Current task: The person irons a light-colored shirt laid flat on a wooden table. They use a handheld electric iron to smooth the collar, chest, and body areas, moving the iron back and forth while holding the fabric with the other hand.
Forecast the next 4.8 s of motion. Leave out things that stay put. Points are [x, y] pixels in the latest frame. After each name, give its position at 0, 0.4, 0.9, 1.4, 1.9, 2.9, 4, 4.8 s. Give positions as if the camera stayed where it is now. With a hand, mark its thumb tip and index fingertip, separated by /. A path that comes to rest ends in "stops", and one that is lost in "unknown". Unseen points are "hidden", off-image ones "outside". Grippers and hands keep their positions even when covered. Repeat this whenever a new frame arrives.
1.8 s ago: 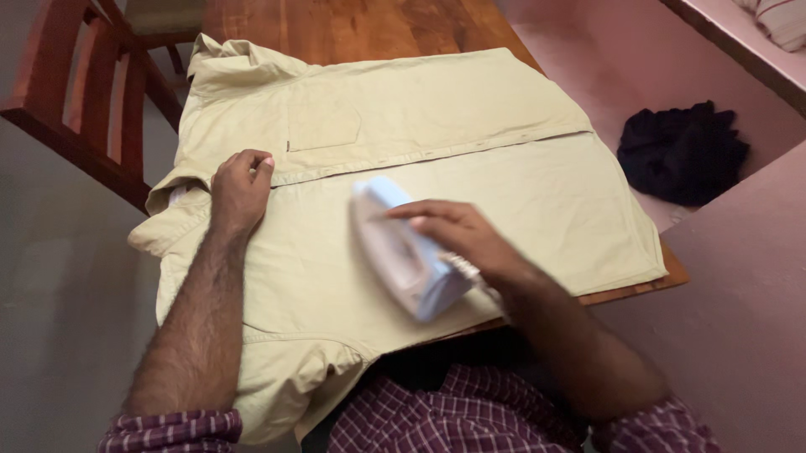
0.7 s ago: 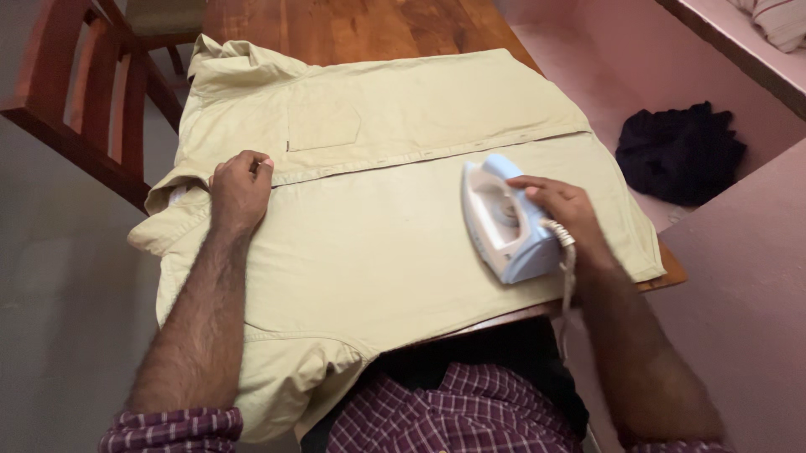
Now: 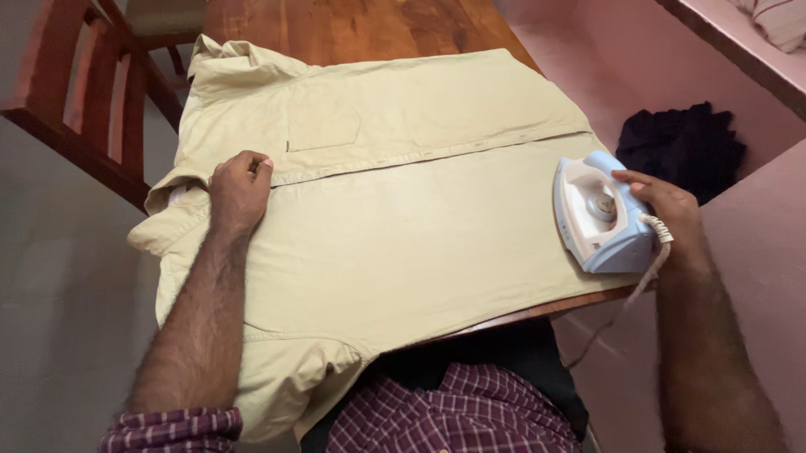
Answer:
blue and white electric iron: [601, 215] [586, 219] [389, 258] [443, 236] [554, 212] [601, 203] [559, 196] [549, 202]
right hand: [641, 188]/[621, 177] [614, 192]/[601, 178] [401, 240]/[382, 222] [453, 207]/[436, 196] [579, 184]/[565, 175] [623, 173]/[615, 159] [583, 168]/[570, 156] [566, 181]/[560, 162]

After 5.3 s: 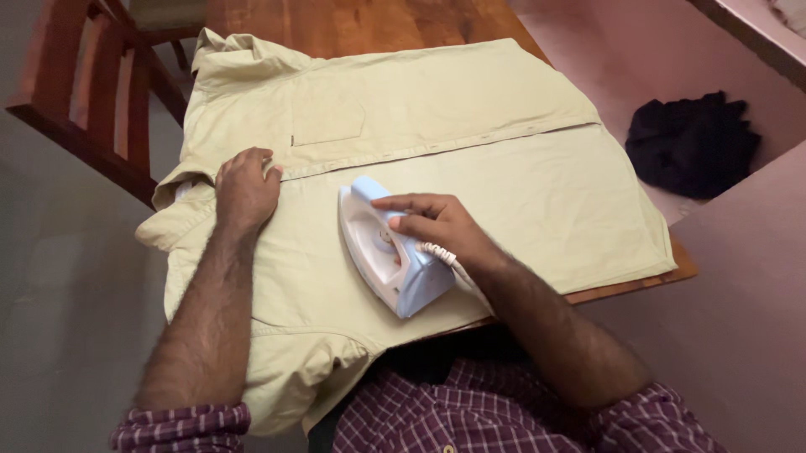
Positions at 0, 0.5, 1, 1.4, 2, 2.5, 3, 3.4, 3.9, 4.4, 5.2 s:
blue and white electric iron: [393, 248] [491, 222] [608, 213] [621, 218] [411, 253] [450, 238] [581, 221] [627, 219] [544, 217] [390, 268] [539, 209]
right hand: [394, 226]/[374, 205] [509, 200]/[494, 181] [638, 188]/[626, 172] [652, 190]/[641, 175] [429, 226]/[413, 210] [461, 213]/[446, 198] [612, 195]/[600, 183] [664, 192]/[651, 177] [572, 195]/[560, 179] [402, 241]/[382, 234] [565, 183]/[551, 170]

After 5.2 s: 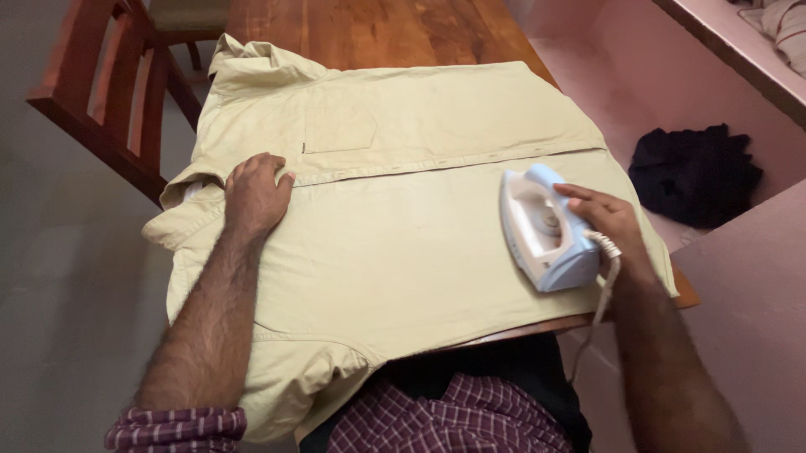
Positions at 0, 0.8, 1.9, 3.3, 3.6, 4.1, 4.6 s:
blue and white electric iron: [547, 229] [622, 224] [463, 261] [633, 243] [631, 241] [479, 241] [361, 280]
right hand: [573, 206]/[560, 192] [658, 195]/[647, 180] [485, 240]/[467, 223] [672, 220]/[660, 206] [667, 216]/[654, 201] [502, 218]/[487, 202] [362, 254]/[341, 245]

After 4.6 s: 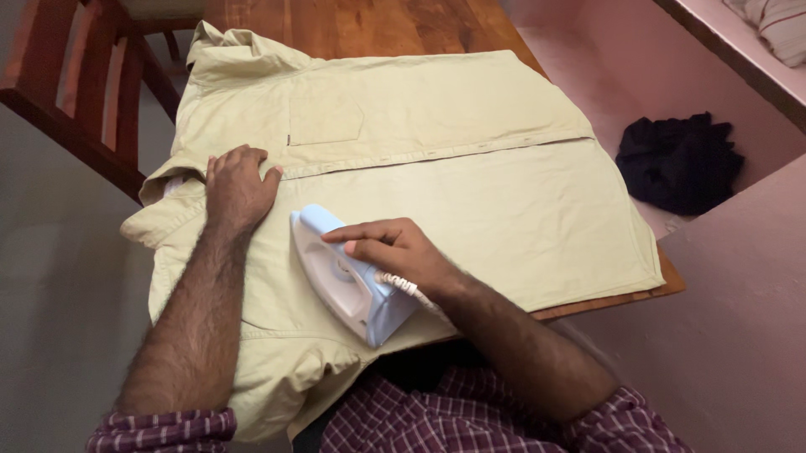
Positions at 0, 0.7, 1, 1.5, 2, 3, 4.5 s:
blue and white electric iron: [349, 274] [511, 221] [570, 209] [613, 206] [556, 215] [527, 237] [601, 231]
right hand: [350, 248]/[328, 239] [533, 192]/[519, 180] [601, 182]/[587, 174] [648, 176]/[636, 164] [590, 192]/[577, 177] [550, 210]/[535, 196] [635, 204]/[619, 189]

